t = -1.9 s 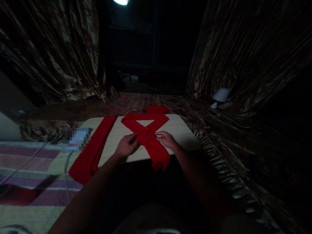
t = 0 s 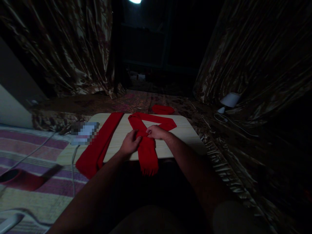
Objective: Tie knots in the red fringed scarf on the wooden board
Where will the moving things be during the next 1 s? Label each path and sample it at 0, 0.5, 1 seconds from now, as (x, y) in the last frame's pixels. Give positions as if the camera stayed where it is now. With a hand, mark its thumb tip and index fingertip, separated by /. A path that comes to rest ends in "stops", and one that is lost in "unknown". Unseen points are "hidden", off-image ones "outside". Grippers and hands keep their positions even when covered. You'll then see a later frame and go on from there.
right hand: (149, 137)/(146, 136) (145, 130)/(143, 127) (144, 136)/(142, 134)

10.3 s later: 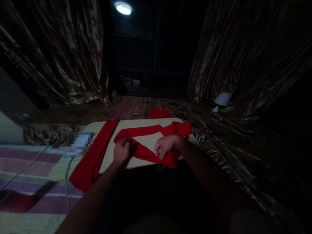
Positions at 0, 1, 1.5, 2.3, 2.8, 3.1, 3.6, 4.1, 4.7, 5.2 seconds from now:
red fringed scarf: (149, 131) (145, 130) (147, 129) (147, 124) (148, 124) (149, 125) (154, 126) (142, 125) (147, 127) (144, 125)
left hand: (129, 143)/(132, 141) (134, 143)/(132, 139) (136, 144)/(132, 138) (141, 130)/(137, 126) (136, 128)/(136, 126) (138, 130)/(137, 129) (143, 132)/(137, 120) (113, 125)/(109, 123) (145, 133)/(144, 127) (140, 130)/(134, 129)
right hand: (162, 161)/(158, 158) (167, 125)/(165, 122) (167, 120)/(164, 118) unknown

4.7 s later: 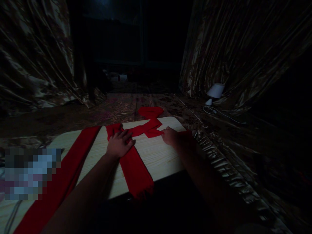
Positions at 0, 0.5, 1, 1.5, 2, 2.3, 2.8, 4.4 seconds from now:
left hand: (133, 141)/(133, 133) (127, 139)/(120, 136) (138, 142)/(136, 132) (137, 140)/(134, 131) (138, 142)/(138, 130) (143, 150)/(149, 143) (143, 149)/(149, 143) (133, 140)/(132, 131)
right hand: (162, 134)/(163, 134) (171, 133)/(172, 127) (172, 137)/(177, 132) (160, 148)/(154, 146) (160, 164)/(156, 156) (162, 170)/(148, 160) (164, 204)/(151, 199) (155, 128)/(155, 127)

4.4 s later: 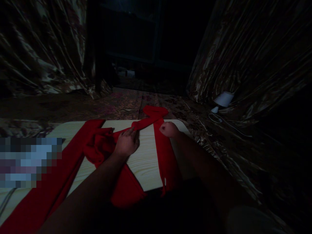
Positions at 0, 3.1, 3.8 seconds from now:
left hand: (137, 139)/(137, 130) (134, 137)/(129, 133) (132, 134)/(128, 130)

